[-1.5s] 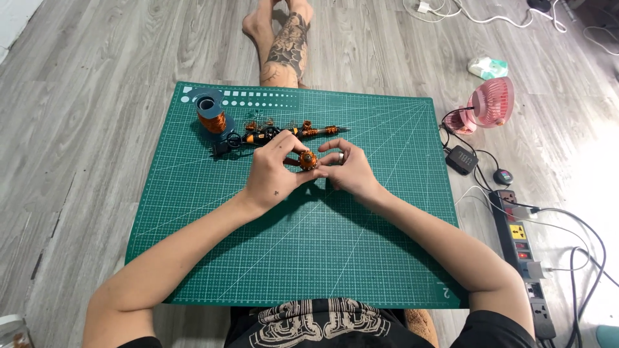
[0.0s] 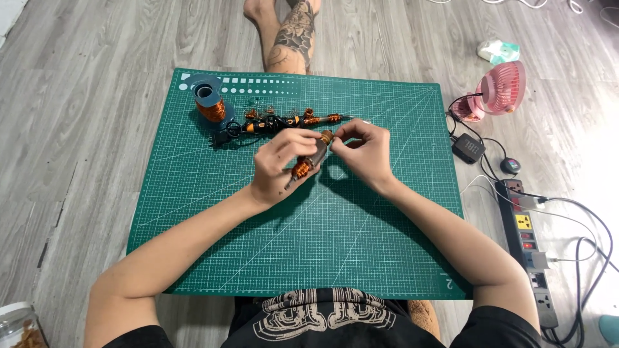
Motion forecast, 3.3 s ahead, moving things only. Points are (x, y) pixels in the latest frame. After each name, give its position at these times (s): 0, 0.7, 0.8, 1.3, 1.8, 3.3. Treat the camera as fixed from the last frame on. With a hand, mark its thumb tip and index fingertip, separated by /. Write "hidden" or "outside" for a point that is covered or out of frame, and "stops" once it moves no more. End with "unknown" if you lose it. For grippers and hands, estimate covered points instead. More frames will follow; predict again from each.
copper-wound motor armature: (311, 158) (303, 141) (303, 141) stops
left hand: (323, 159)/(318, 151) (323, 145)/(302, 135) (322, 144)/(301, 135) (315, 141)/(292, 136) (314, 135)/(301, 134) (307, 131)/(312, 132)

